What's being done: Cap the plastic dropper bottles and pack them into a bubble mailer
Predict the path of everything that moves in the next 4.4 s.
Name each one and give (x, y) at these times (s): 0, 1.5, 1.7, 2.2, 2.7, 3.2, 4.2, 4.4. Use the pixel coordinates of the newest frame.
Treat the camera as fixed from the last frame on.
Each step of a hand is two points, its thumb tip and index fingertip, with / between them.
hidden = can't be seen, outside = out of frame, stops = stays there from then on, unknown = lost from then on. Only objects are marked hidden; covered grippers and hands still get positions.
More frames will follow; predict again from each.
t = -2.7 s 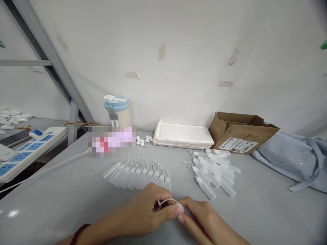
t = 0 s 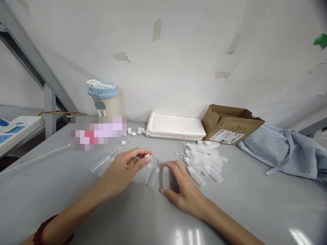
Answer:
translucent dropper bottle: (166, 178) (175, 194) (174, 195) (173, 193) (171, 196) (171, 202) (178, 203) (175, 202)
small white nozzle cap: (148, 157) (164, 189) (164, 191) (165, 187) (164, 190) (166, 193) (170, 200) (165, 200)
left hand: (150, 157)/(151, 155) (165, 192)/(166, 192) (163, 191)/(166, 193) (163, 190)/(164, 193) (165, 191)/(156, 214) (163, 197)/(161, 210) (164, 196)/(160, 210) (166, 193)/(154, 211)
right hand: (165, 189)/(162, 166) (172, 200)/(167, 189) (173, 200)/(167, 189) (176, 199)/(166, 184) (175, 199)/(163, 187) (176, 204)/(161, 194) (169, 204)/(168, 205) (168, 206)/(166, 206)

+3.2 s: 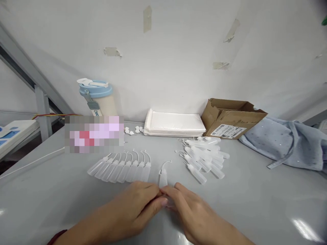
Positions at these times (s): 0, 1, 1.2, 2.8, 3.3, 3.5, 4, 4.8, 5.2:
translucent dropper bottle: (170, 202) (178, 203) (175, 202) hidden hidden hidden hidden hidden hidden
translucent dropper bottle: (163, 179) (163, 179) (163, 179) (163, 179) (163, 179) (162, 184) (169, 184) (165, 186) (170, 183)
small white nozzle cap: (165, 193) (169, 200) (165, 200) hidden hidden hidden hidden hidden hidden
small white nozzle cap: hidden hidden hidden hidden hidden (128, 141) (157, 164) (161, 167) (161, 176)
left hand: (162, 198)/(161, 211) (163, 196)/(160, 211) (165, 193)/(153, 211) (108, 150)/(109, 143) (123, 142)/(126, 141) (130, 141)/(133, 134) (158, 162)/(162, 154) (160, 166)/(161, 164) (162, 175)/(161, 173)
right hand: (176, 204)/(159, 194) (168, 205)/(167, 205) (167, 206)/(166, 206) (151, 216)/(162, 167) (151, 202)/(158, 171) (156, 195)/(157, 175) (165, 197)/(166, 171) (163, 202)/(165, 174) (170, 190)/(164, 175)

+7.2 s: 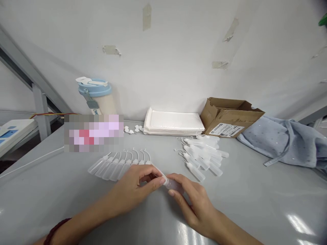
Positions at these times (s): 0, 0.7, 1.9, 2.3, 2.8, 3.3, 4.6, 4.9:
translucent dropper bottle: (174, 186) (175, 187) (174, 188) (193, 159) (204, 153) hidden hidden hidden
translucent dropper bottle: (144, 174) (144, 174) (144, 174) (144, 174) (144, 174) (144, 174) (175, 178) (173, 182)
small white nozzle cap: (166, 182) (164, 184) (167, 186) (183, 156) hidden hidden hidden hidden
small white nozzle cap: hidden hidden hidden hidden hidden (127, 137) (162, 160) (165, 167)
left hand: (165, 178)/(165, 187) (163, 187)/(164, 188) (162, 187)/(162, 193) (148, 155)/(150, 158) (129, 134)/(130, 133) (129, 140)/(129, 135) (166, 163)/(163, 164) (168, 167)/(167, 168)
right hand: (173, 193)/(165, 179) (177, 194)/(169, 183) (171, 181)/(170, 194) (193, 164)/(189, 156) (198, 154)/(198, 148) (174, 173)/(171, 164) (177, 186)/(169, 164) (171, 189)/(166, 166)

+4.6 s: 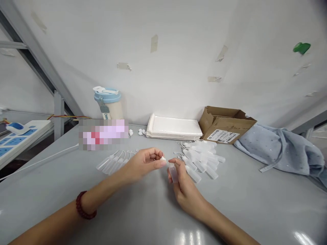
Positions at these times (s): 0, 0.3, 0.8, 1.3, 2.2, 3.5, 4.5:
translucent dropper bottle: (174, 174) (172, 177) (172, 177) (172, 179) (173, 180) (173, 183) (176, 176)
small white nozzle cap: (163, 159) (165, 166) (167, 172) (167, 176) (165, 177) (167, 181) (167, 179)
left hand: (166, 162)/(163, 163) (168, 165)/(167, 167) (167, 173)/(167, 173) (167, 178)/(170, 177) (165, 180)/(158, 195) (164, 182)/(166, 188) (164, 182)/(162, 190)
right hand: (175, 184)/(169, 164) (170, 186)/(167, 165) (171, 183)/(165, 173) (171, 178)/(168, 188) (170, 185)/(165, 176) (171, 179)/(174, 178) (171, 171)/(173, 180)

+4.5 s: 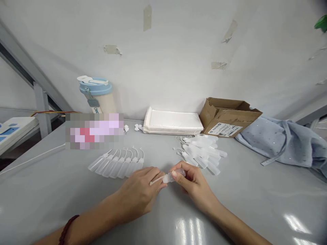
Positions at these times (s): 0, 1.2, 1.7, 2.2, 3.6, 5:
translucent dropper bottle: (176, 175) (188, 157) (201, 143) hidden hidden hidden
translucent dropper bottle: (138, 167) (138, 167) (138, 167) (138, 167) (163, 168) (167, 178)
small white nozzle cap: (166, 179) (176, 155) hidden hidden hidden hidden
small white nozzle cap: hidden hidden hidden hidden (146, 159) (160, 175)
left hand: (163, 182)/(160, 190) (159, 170)/(163, 163) (130, 141)/(133, 139) (126, 135)/(124, 130) (146, 162)/(146, 161) (157, 176)/(165, 176)
right hand: (170, 170)/(172, 179) (184, 157)/(182, 155) (198, 147)/(193, 140) (196, 152)/(191, 147) (171, 178)/(157, 159) (162, 182)/(159, 178)

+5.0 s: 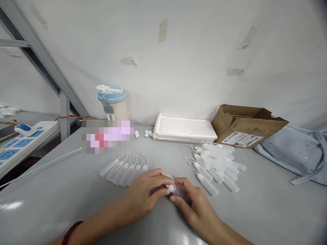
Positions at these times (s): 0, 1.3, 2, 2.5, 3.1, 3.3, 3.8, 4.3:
translucent dropper bottle: (180, 193) (179, 197) (177, 197) (176, 196) (175, 195) (177, 195) (187, 213) (190, 182)
small white nozzle cap: (171, 188) (172, 193) (171, 192) (174, 192) (171, 192) (171, 192) (178, 208) (180, 174)
left hand: (168, 188)/(177, 190) (171, 194)/(172, 194) (173, 193)/(170, 198) (172, 193)/(171, 199) (172, 197)/(170, 197) (171, 195)/(170, 197) (172, 215)/(172, 217) (167, 175)/(164, 185)
right hand: (174, 195)/(170, 190) (171, 196)/(166, 194) (175, 196)/(168, 195) (176, 195)/(166, 196) (172, 193)/(173, 208) (173, 194)/(171, 204) (174, 186)/(180, 217) (187, 183)/(183, 184)

